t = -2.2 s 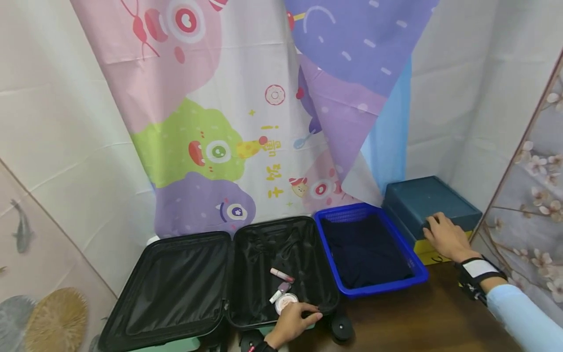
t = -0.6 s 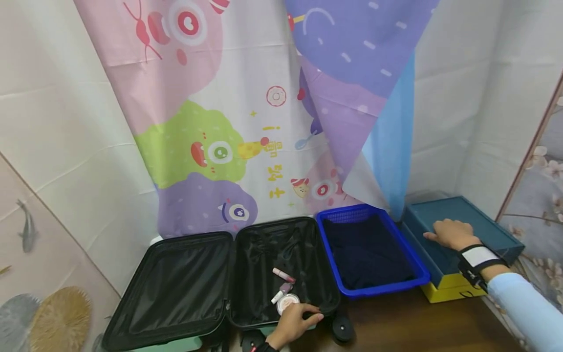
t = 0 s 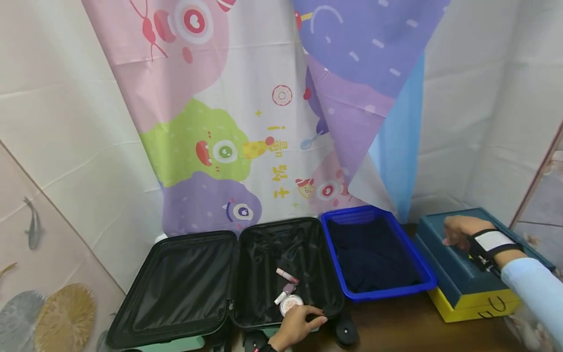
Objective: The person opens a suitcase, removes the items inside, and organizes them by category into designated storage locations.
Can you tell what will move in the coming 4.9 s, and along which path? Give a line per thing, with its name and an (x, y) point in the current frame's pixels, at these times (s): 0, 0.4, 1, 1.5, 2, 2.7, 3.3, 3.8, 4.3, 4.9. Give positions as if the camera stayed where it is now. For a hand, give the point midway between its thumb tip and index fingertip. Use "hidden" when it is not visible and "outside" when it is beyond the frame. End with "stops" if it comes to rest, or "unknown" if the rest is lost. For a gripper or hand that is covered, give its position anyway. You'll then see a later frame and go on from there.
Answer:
teal and yellow drawer box: (475, 264) (472, 263) (485, 289) (477, 304) (467, 320) (464, 323) (454, 321) stops
left hand: (320, 309) (321, 309) (321, 308) (321, 307) (321, 307) (322, 307) (353, 305) (379, 319) (355, 319) (304, 288)
right hand: (436, 238) (427, 221) (438, 230) unknown

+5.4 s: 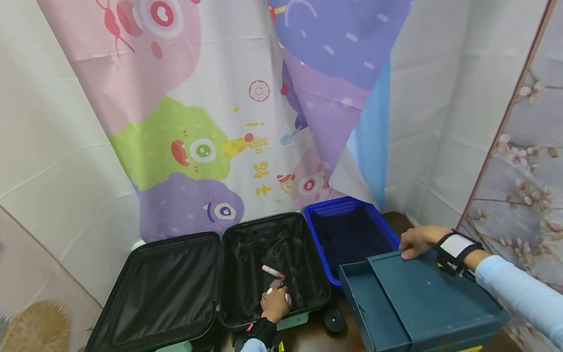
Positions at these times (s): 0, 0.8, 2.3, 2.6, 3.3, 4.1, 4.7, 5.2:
round white powder compact: (287, 298) hidden (375, 299) (375, 297) hidden hidden hidden hidden

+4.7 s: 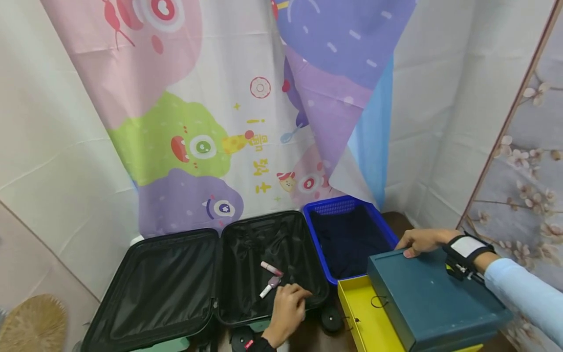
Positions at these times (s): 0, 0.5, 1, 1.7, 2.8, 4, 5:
mauve nail polish bottle with white cap: (270, 286) (270, 286) (273, 284) (272, 290) (320, 281) (351, 296) (366, 307)
left hand: (303, 291) (272, 284) (271, 296) (265, 286) (308, 279) (340, 288) (349, 293)

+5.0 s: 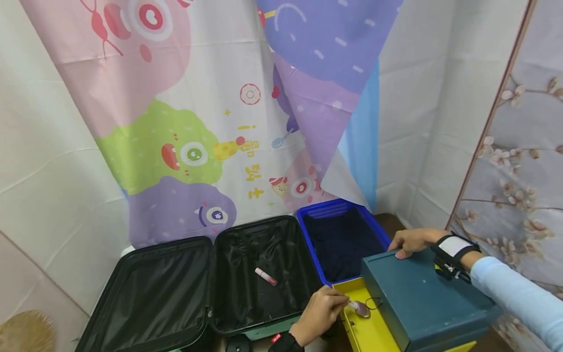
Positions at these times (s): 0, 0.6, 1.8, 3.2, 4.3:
left hand: (343, 296) (335, 296) (355, 310) (341, 331) (286, 258)

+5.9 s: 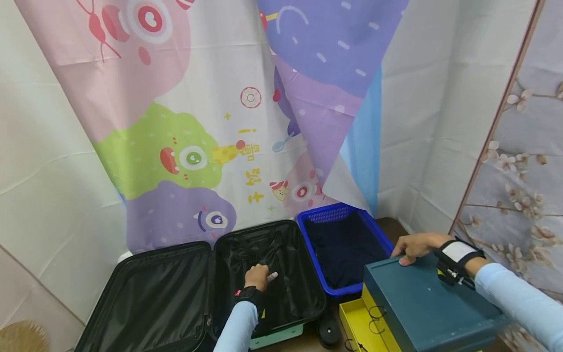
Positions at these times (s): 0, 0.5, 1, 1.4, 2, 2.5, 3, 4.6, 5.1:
teal and yellow drawer box: (428, 306) (427, 307) (427, 308) (428, 307) (428, 308) (428, 308) (428, 308) (430, 312) (447, 304)
pink lip gloss tube: (272, 277) (280, 261) (323, 271) (353, 313) (367, 332) (371, 338) (371, 336) hidden hidden
left hand: (270, 270) (271, 261) (309, 269) (339, 305) (351, 318) (349, 320) (352, 325) (329, 303) (328, 306)
right hand: (386, 264) (385, 263) (386, 264) (386, 263) (387, 263) (387, 263) (387, 263) (379, 255) unknown

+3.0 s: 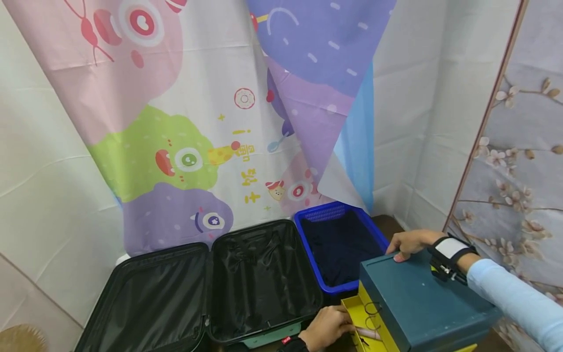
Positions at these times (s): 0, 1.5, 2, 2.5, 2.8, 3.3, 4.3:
teal and yellow drawer box: (422, 303) (425, 307) (441, 299) (458, 291) (463, 287) (461, 274) (443, 253)
left hand: (349, 322) (326, 301) (325, 304) (324, 308) stops
right hand: (382, 260) (374, 252) unknown

